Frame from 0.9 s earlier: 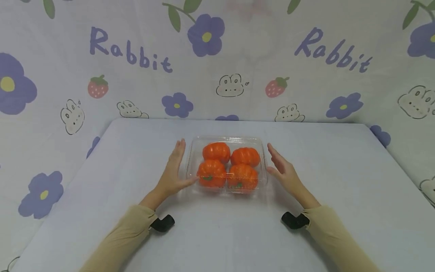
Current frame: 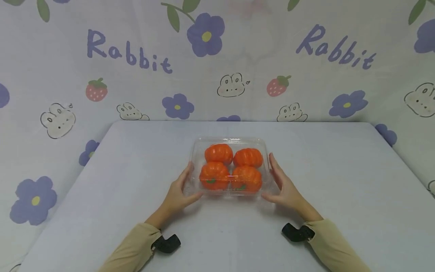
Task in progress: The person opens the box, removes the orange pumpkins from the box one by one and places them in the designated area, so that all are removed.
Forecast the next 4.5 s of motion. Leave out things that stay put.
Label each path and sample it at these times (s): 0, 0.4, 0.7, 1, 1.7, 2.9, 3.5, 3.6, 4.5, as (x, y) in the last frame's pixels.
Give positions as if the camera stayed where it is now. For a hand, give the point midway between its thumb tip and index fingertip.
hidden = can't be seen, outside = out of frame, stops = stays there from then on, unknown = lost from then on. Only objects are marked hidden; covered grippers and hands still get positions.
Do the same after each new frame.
clear plastic clamshell box: (230, 168) (231, 168) (230, 167) (230, 167) (230, 167) (231, 166) (232, 164) (232, 163) (233, 159)
right hand: (265, 172) (265, 173) (264, 174) (265, 174) (265, 174) (267, 173) (270, 166) (270, 164) (272, 137)

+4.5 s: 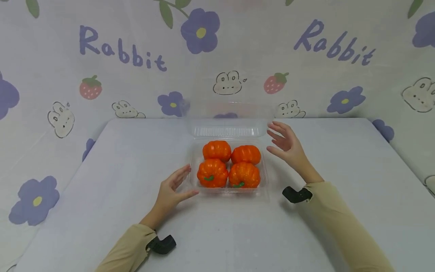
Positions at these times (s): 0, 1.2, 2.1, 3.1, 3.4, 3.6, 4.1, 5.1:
right hand: (269, 135) (261, 130) (259, 134) (259, 137) (259, 137) (259, 137) (266, 130) (248, 170)

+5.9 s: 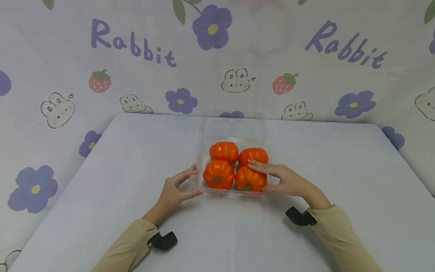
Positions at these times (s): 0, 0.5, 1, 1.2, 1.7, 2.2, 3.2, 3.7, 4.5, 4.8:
small orange pumpkin: (251, 179) (251, 179) (250, 178) (251, 178) (251, 176) (258, 175) (263, 167) (267, 166) (278, 155) (282, 152)
right hand: (255, 174) (255, 175) (256, 176) (257, 172) (258, 171) (264, 170) (269, 162) (273, 160) (283, 151) (288, 149)

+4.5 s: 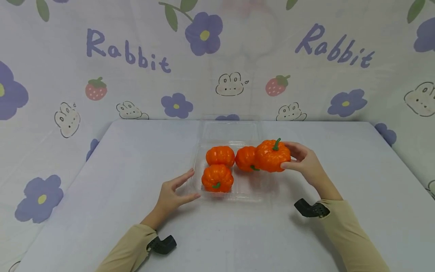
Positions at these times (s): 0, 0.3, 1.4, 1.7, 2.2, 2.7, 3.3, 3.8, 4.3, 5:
small orange pumpkin: (273, 156) (277, 153) (289, 152) (288, 156) (285, 157) (286, 157) (288, 155) stops
right hand: (277, 151) (282, 149) (293, 150) (291, 154) (290, 155) (290, 155) (294, 150) (295, 143) (276, 145) (260, 152)

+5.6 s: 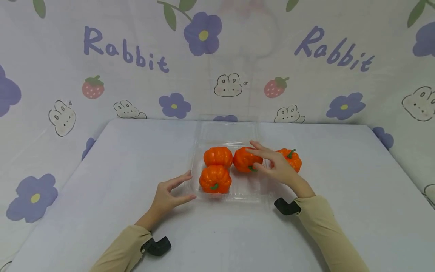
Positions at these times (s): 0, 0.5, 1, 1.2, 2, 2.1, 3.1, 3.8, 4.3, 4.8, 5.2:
small orange pumpkin: (247, 160) (247, 160) (248, 158) (247, 159) (254, 154) (253, 155) (262, 157) (272, 154) (292, 148) (316, 147) (322, 154)
right hand: (251, 156) (251, 157) (251, 158) (252, 157) (258, 153) (258, 152) (266, 154) (276, 150) (296, 144) (320, 144) (325, 150)

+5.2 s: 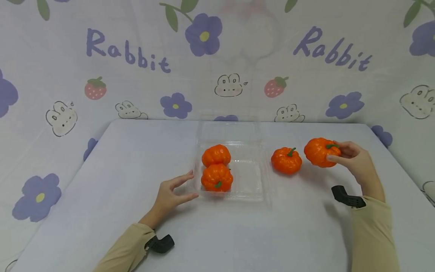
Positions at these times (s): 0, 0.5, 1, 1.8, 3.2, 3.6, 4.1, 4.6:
small orange pumpkin: (322, 153) (321, 162) (318, 165) stops
right hand: (325, 149) (320, 156) (318, 158) (323, 145) (246, 160) (231, 164) (226, 171) (226, 174)

